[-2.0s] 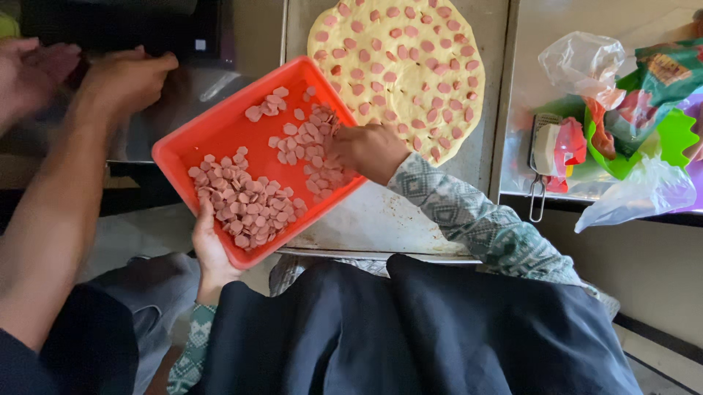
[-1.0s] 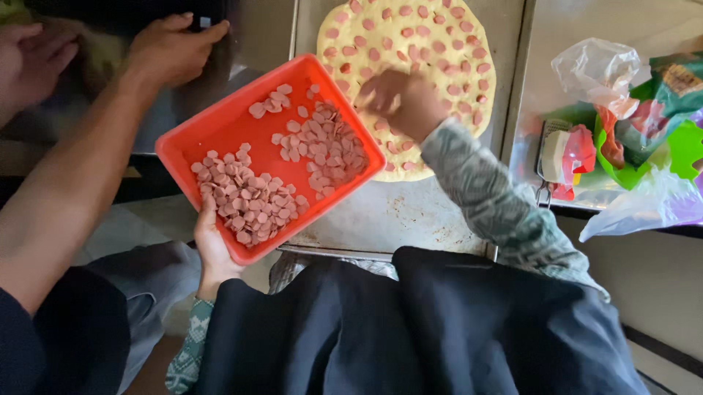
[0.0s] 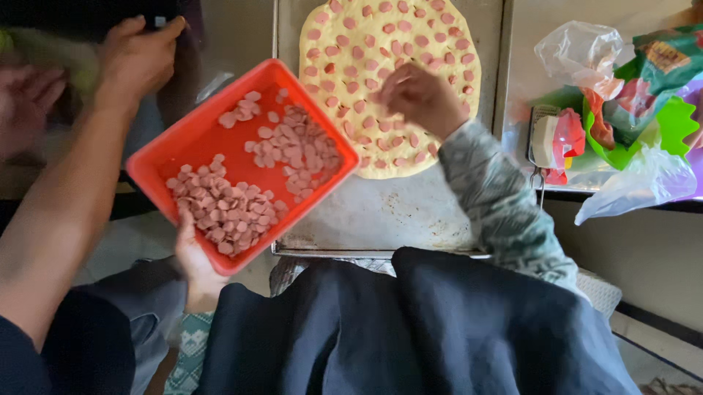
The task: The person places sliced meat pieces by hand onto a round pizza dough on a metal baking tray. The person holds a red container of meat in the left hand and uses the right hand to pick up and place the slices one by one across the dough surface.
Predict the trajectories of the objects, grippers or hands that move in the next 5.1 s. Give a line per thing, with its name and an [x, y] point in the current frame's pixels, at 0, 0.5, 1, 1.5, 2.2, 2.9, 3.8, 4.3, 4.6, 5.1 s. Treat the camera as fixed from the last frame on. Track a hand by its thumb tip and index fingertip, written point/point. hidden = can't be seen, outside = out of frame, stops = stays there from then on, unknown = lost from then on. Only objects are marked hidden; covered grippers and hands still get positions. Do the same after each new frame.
red plastic container of meat slices: [242, 166] [234, 165] [234, 166] [229, 165] [230, 162] [227, 169] [246, 163] [231, 165] stops
small bunch of pink meat slices: [381, 97] [406, 85] [394, 90] [408, 101] [415, 82] [403, 85] hidden hidden hidden hidden
small bunch of pink meat slices: hidden hidden hidden hidden hidden hidden [318, 147] [416, 57] [423, 59] [430, 71]
left hand: [185, 208]/[207, 177] [176, 212]/[189, 182] [177, 209]/[192, 179] [172, 209]/[191, 181] [173, 207]/[188, 181] [169, 214]/[186, 183] [184, 188]/[208, 174] [173, 209]/[190, 179] stops
right hand: [387, 101]/[389, 98] [408, 85]/[403, 84] [394, 90]/[396, 89] [405, 94]/[406, 94] [410, 92]/[411, 83] [406, 78]/[403, 85] [320, 166]/[318, 152] [414, 61]/[417, 60] [422, 56]/[425, 56] [432, 62]/[436, 67]

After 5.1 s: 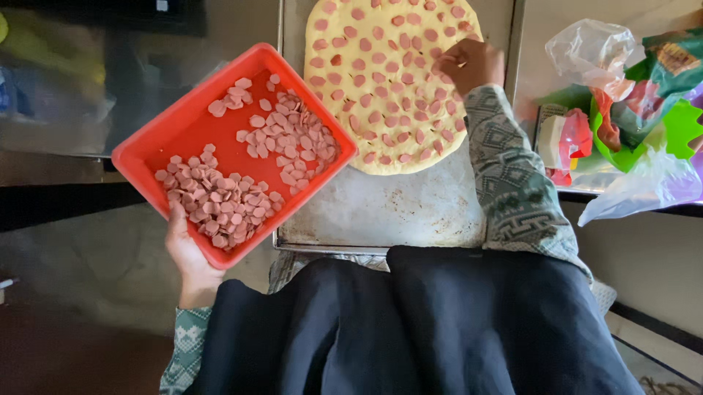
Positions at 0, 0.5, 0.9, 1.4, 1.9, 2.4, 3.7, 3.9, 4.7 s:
red plastic container of meat slices: [235, 156] [229, 157] [221, 153] [221, 158] [224, 157] [243, 146] [207, 160] [199, 165] [206, 159]
small bunch of pink meat slices: [439, 66] [472, 58] [450, 76] [449, 65] [448, 43] hidden hidden hidden hidden
left hand: [175, 199]/[193, 170] [170, 200]/[187, 171] [166, 200]/[177, 168] [167, 205]/[175, 173] [170, 204]/[184, 173] [184, 189]/[202, 156] [151, 208]/[166, 173] [144, 215]/[157, 179] [148, 211]/[178, 170]
right hand: [442, 57]/[446, 62] [473, 60]/[473, 59] [449, 77]/[452, 79] [454, 63]/[451, 63] [446, 42]/[454, 40] [348, 108]/[338, 101] [476, 27]/[475, 22] [461, 31]/[468, 35] [331, 99]/[329, 92]

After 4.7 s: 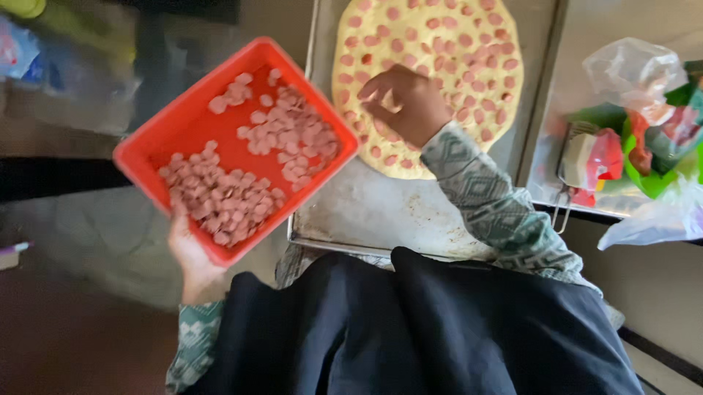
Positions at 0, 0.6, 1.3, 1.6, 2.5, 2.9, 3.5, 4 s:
red plastic container of meat slices: [236, 151] [242, 167] [227, 170] [233, 169] [226, 170] [240, 162] [247, 157] [230, 163]
small bunch of pink meat slices: hidden hidden hidden hidden hidden [300, 148] [318, 121] [420, 56]
left hand: [178, 200]/[207, 160] [181, 212]/[201, 179] [169, 218]/[191, 184] [175, 215]/[201, 184] [169, 220]/[192, 190] [178, 195]/[204, 179] [175, 184]/[211, 175] [175, 211]/[196, 175]
right hand: [364, 102]/[363, 95] [314, 144]/[311, 143] [358, 81]/[364, 78] [313, 145]/[311, 132] [365, 57]/[370, 54] [295, 161]/[302, 148] [323, 129]/[318, 124] [423, 54]/[418, 52]

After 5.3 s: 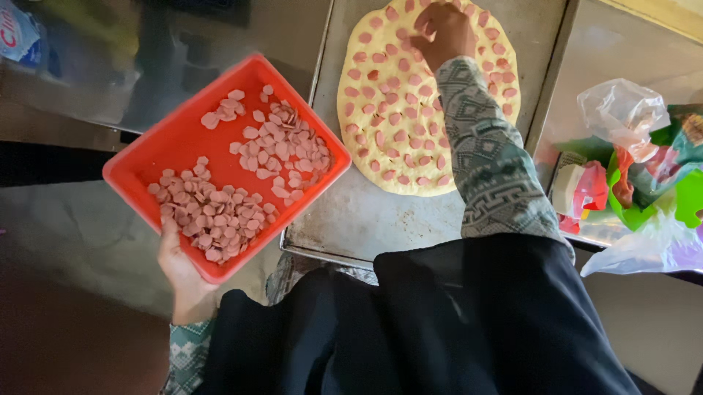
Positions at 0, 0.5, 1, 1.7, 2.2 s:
red plastic container of meat slices: [227, 168] [230, 165] [245, 163] [259, 172] [238, 174]
small bunch of pink meat slices: [422, 31] [440, 62] hidden hidden hidden
pink meat slice: hidden hidden hidden [315, 151] [474, 49]
left hand: [167, 217]/[192, 175] [171, 213]/[192, 176] [183, 206]/[206, 175] [190, 200]/[217, 184] [177, 218]/[201, 180]
right hand: [410, 36]/[419, 30] [442, 52]/[443, 58] [381, 91]/[376, 86] [313, 159]/[318, 153] [480, 46]/[476, 46]

